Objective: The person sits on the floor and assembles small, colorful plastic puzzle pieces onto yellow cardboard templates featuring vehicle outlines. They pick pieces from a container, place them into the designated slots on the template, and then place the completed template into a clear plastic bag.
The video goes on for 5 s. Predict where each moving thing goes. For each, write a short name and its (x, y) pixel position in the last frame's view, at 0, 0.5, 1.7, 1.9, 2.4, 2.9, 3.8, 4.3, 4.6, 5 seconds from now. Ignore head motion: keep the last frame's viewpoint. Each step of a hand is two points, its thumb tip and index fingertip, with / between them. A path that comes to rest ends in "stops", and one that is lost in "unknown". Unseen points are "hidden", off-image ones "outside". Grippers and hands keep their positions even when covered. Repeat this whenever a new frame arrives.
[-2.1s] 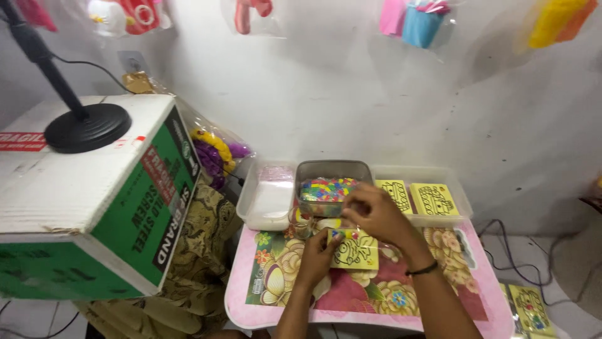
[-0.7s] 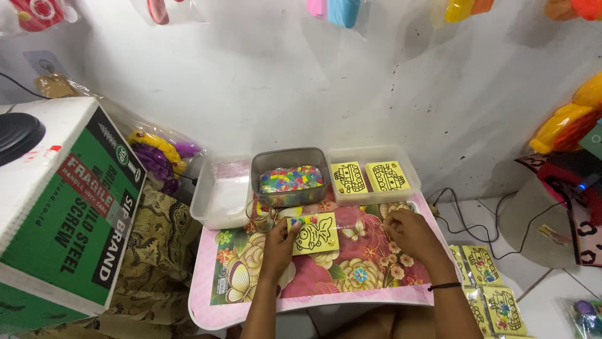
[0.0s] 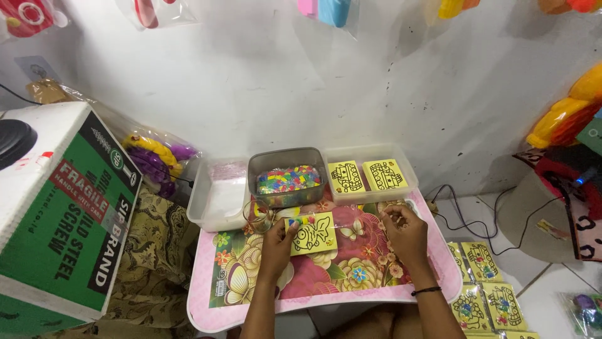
bagged yellow fish card with colorful pieces: (312, 234) (312, 232) (314, 238) (313, 238) (312, 237) (310, 234) (327, 246) (326, 242) (325, 246) (327, 250)
left hand: (297, 224)/(301, 226) (295, 222)/(300, 222) (307, 235)/(305, 224) (309, 238)/(306, 223) (308, 237)/(304, 224) (305, 233)/(301, 221) (308, 230)/(307, 218) (305, 230)/(299, 213) stops
right hand: (382, 215)/(385, 213) (369, 227)/(368, 223) (326, 240)/(324, 235) (325, 241)/(325, 234) (334, 235)/(335, 229) (349, 223)/(335, 220) (348, 227)/(362, 196) (340, 231)/(352, 199) (339, 234)/(347, 203) (338, 234)/(336, 214)

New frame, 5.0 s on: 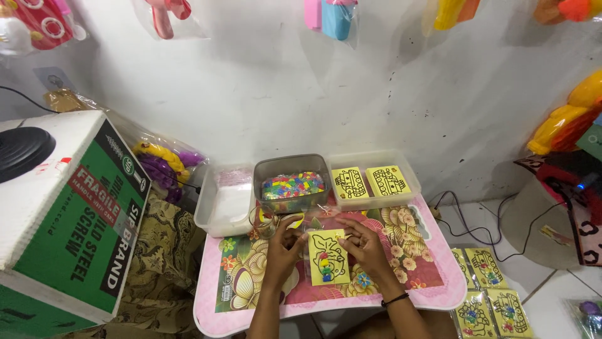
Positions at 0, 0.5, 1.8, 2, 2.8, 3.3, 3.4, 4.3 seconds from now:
left hand: (307, 237)/(302, 219) (307, 234)/(307, 223) (306, 235)/(305, 228) (308, 235)/(306, 228) (318, 247)/(315, 243) (312, 240)/(314, 229) (315, 240)/(314, 228) (317, 246)/(312, 229)
right hand: (339, 241)/(338, 221) (339, 240)/(338, 231) (340, 236)/(343, 217) (340, 236)/(343, 217) (340, 235)/(343, 229) (330, 246)/(327, 228) (330, 245)/(327, 229) (337, 238)/(341, 222)

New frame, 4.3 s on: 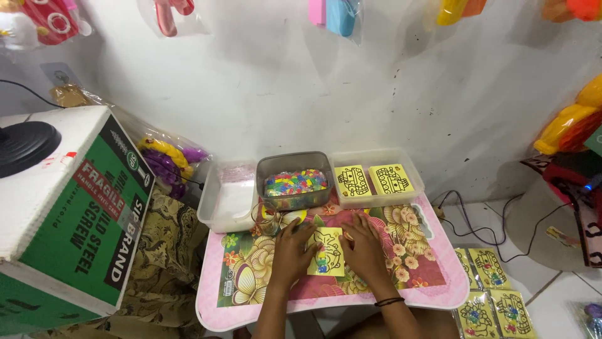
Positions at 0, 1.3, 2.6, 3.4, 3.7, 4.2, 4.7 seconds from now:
bagged yellow fish card with colorful pieces: (327, 251) (339, 252) (332, 246) (359, 246) (456, 261) outside outside
left hand: (321, 244)/(315, 227) (314, 237)/(311, 241) (312, 240)/(308, 217) (304, 236)/(306, 220) (304, 237)/(310, 226) (305, 234)/(309, 231) (303, 232)/(306, 229)
right hand: (341, 236)/(344, 220) (349, 232)/(350, 228) (346, 237)/(347, 227) (372, 233)/(373, 224) (465, 252)/(463, 242) outside outside

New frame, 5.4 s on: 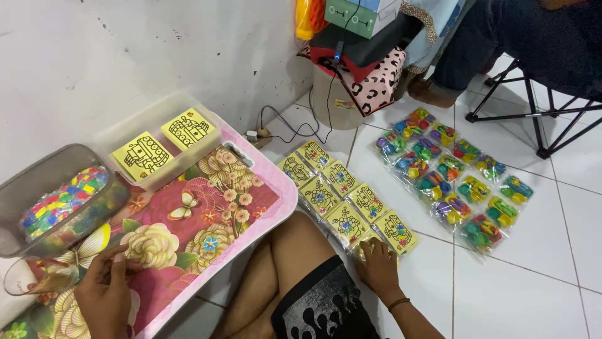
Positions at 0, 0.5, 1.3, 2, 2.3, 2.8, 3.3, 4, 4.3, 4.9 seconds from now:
bagged yellow fish card with colorful pieces: (367, 246) (362, 247) (380, 257) (380, 257) (380, 257) (371, 247) (368, 245) (377, 263) hidden hidden
left hand: (121, 256)/(127, 248) (120, 256)/(126, 248) (123, 258)/(129, 249) (123, 258)/(129, 250) (123, 259)/(127, 251) (120, 255)/(127, 249) (122, 256)/(127, 248) (130, 262)/(137, 252) (130, 265)/(136, 255) outside
right hand: (357, 264)/(361, 244) (357, 260)/(358, 241) (335, 234)/(334, 209) (336, 233)/(331, 210) (350, 230)/(349, 204) (359, 266)/(368, 244) (363, 271)/(366, 242) (236, 199)/(233, 174) (154, 238)/(154, 225) (159, 230)/(160, 224)

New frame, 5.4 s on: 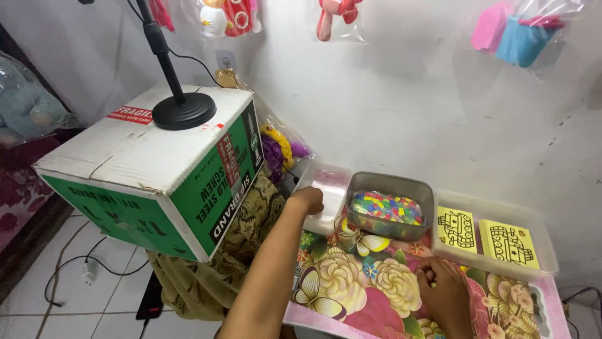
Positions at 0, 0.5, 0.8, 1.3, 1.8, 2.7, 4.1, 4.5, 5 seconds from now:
empty clear plastic bag: (325, 196) (325, 193) (326, 196) (438, 273) (422, 287) (411, 279) (414, 272) stops
left hand: (316, 205)/(315, 204) (319, 195)/(315, 190) (330, 177)/(324, 180) (423, 289)/(419, 283) (411, 284)/(409, 271) (397, 279)/(392, 281) (379, 254)/(386, 253) (388, 269)/(384, 267) (386, 264)/(382, 263)
right hand: (420, 272)/(422, 269) (418, 272)/(423, 272) (419, 272)/(424, 272) (479, 279)/(443, 273) (434, 283)/(435, 288) (430, 287)/(432, 288) (457, 279)/(437, 274) (457, 279)/(434, 268) (482, 276)/(456, 262)

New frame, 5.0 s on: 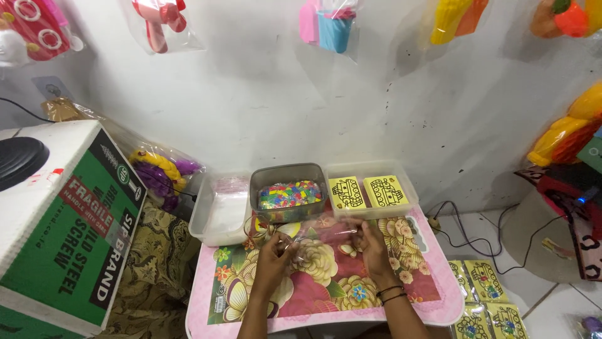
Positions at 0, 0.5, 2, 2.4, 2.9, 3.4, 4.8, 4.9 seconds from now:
empty clear plastic bag: (322, 239) (314, 234) (313, 231) (311, 230) (315, 237) stops
yellow card with boat outline: (385, 191) (385, 191) (375, 213) (361, 221) (367, 216) (369, 216) (351, 230) (347, 230)
right hand: (367, 221)/(348, 219) (394, 190)/(393, 187) (390, 217)/(386, 208) (367, 230)/(381, 205) (379, 225)/(389, 214) (381, 226)/(394, 213) (358, 230)/(369, 217) (359, 230)/(365, 223)

